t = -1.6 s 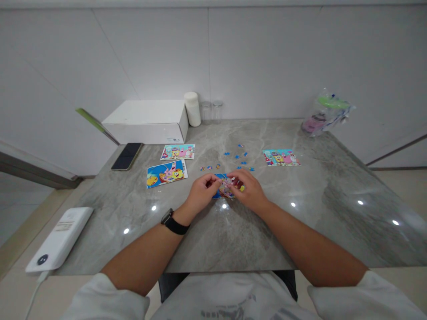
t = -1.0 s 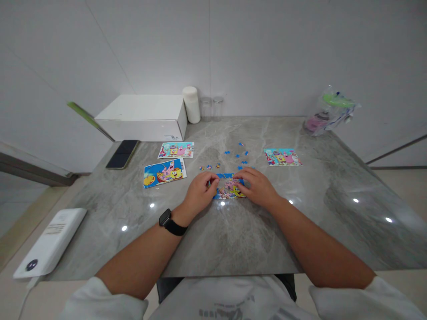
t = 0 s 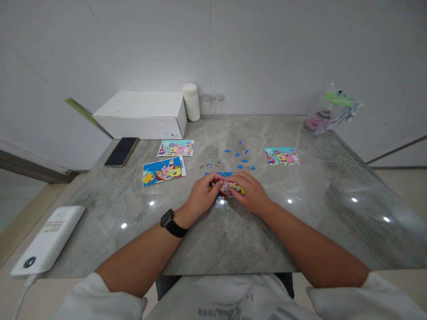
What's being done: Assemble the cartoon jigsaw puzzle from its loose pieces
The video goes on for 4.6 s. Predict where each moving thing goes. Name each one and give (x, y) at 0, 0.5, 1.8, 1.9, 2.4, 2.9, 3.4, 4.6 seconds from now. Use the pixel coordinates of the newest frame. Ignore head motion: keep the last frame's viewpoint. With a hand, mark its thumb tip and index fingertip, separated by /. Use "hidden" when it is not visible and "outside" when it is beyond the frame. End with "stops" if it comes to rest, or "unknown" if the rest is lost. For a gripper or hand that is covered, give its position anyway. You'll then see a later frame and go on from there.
pink patterned puzzle piece: (223, 182) (223, 184) (227, 190) stops
left hand: (222, 182)/(223, 183) (224, 185)/(223, 182) (224, 194)/(226, 191) (224, 193)/(227, 191) (223, 193)/(227, 190) (226, 195)/(229, 191) stops
right hand: (230, 188)/(224, 182) (228, 191)/(224, 187) (230, 192)/(228, 187) (231, 191)/(228, 187) (231, 190)/(229, 188) (237, 182)/(234, 182) (232, 188)/(229, 188) (232, 189)/(230, 189)

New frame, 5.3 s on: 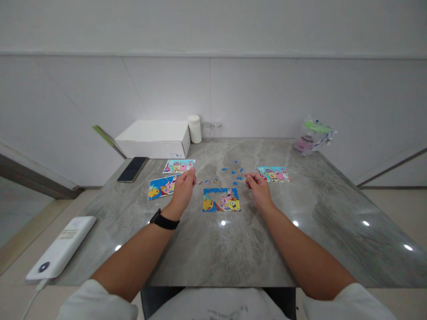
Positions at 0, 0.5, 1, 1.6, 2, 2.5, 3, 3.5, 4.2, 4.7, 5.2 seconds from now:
blue and pink puzzle piece: (236, 162) (236, 162) (235, 161) (237, 167) (233, 169) (219, 185) (218, 185) (218, 184) (220, 188) (226, 190) (226, 190)
left hand: (193, 168)/(193, 183) (194, 170)/(191, 181) (195, 171)/(193, 182) (198, 172)/(196, 183) (202, 175)/(201, 186) (217, 188)/(217, 189) (218, 188)/(214, 193) (217, 188)/(214, 193) (219, 191)/(218, 196) (224, 206)/(225, 204) (224, 207)/(225, 204)
right hand: (247, 175)/(245, 177) (249, 169)/(246, 167) (234, 164)/(233, 162) (240, 170)/(237, 168) (233, 171)/(233, 168) (219, 184)/(221, 180) (217, 185)/(220, 181) (217, 185)/(220, 181) (221, 188)/(221, 187) (229, 194)/(226, 194) (228, 193)/(226, 193)

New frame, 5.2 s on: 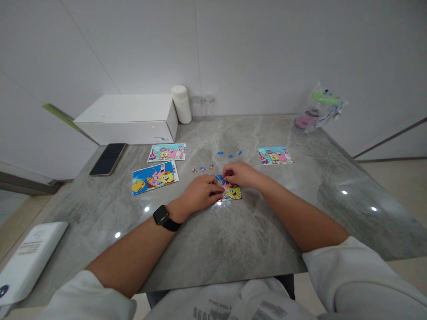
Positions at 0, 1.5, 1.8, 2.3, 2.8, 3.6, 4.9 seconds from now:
left hand: (223, 197)/(225, 193) (224, 197)/(227, 192) (220, 191)/(220, 179) (201, 203)/(207, 176) (202, 200)/(207, 181) (202, 201)/(207, 182) (206, 170)/(206, 173)
right hand: (227, 179)/(224, 180) (229, 177)/(226, 176) (231, 174)/(226, 173) (241, 199)/(235, 177) (238, 198)/(232, 178) (237, 194)/(231, 178) (238, 158)/(239, 156)

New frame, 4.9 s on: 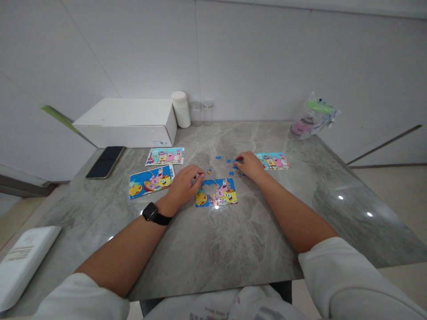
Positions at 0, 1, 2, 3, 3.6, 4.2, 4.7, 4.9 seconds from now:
blue puzzle piece: (236, 160) (214, 176) (226, 179) (227, 182) stops
left hand: (203, 175)/(203, 177) (211, 177)/(210, 181) (224, 210)/(231, 203) stops
right hand: (235, 163)/(237, 161) (216, 178)/(216, 176) (231, 181)/(227, 182) (231, 183)/(228, 183) (230, 183)/(228, 183) (229, 183)/(229, 182) (229, 183)/(230, 182) (230, 179)/(230, 179)

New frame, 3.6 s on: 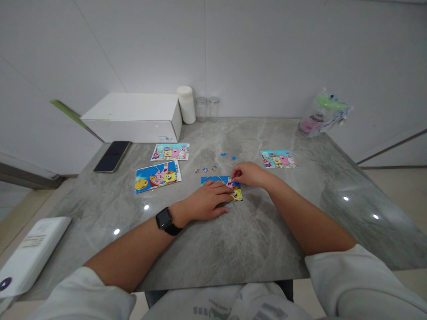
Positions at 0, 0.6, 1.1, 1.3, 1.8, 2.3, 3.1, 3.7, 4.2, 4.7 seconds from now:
blue puzzle piece: hidden hidden hidden hidden hidden hidden (249, 171) (249, 171) (249, 171) (234, 168)
left hand: (228, 211)/(238, 201) (228, 211)/(237, 202) (228, 210)/(237, 202) (228, 209)/(237, 202) (206, 203)/(211, 176) (205, 203)/(209, 181) (189, 159)/(192, 159) (198, 171)/(197, 170) (198, 171)/(193, 171) (201, 168)/(200, 170)
right hand: (235, 180)/(233, 180) (234, 180)/(234, 179) (234, 180)/(235, 180) (235, 176)/(235, 176) (242, 197)/(234, 174) (238, 202)/(233, 182) (246, 161)/(246, 155) (254, 170)/(249, 168) (252, 173)/(248, 170) (235, 172)/(235, 168)

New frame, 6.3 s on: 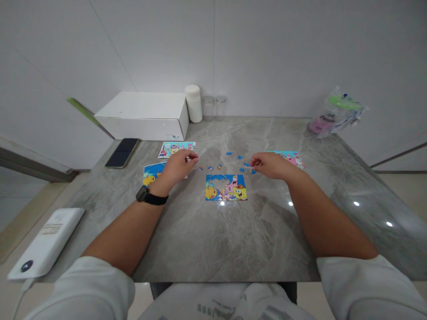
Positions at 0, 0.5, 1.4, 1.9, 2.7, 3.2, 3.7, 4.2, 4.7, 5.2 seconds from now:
blue and white patterned puzzle piece: (211, 167) (211, 167) (211, 167) (209, 168) (223, 177) (226, 178) stops
left hand: (197, 160)/(197, 159) (199, 169)/(199, 167) (204, 169)/(206, 165) (208, 171)/(208, 170) (222, 178)/(223, 176) (224, 187)/(225, 186) (226, 196)/(227, 193) stops
right hand: (255, 168)/(251, 168) (258, 171)/(252, 171) (255, 169)/(253, 169) (246, 167)/(246, 169) (226, 179)/(224, 178) (230, 179)/(228, 180) (231, 180)/(228, 181) (233, 178)/(228, 180) (231, 180)/(228, 180) (230, 181)/(228, 182)

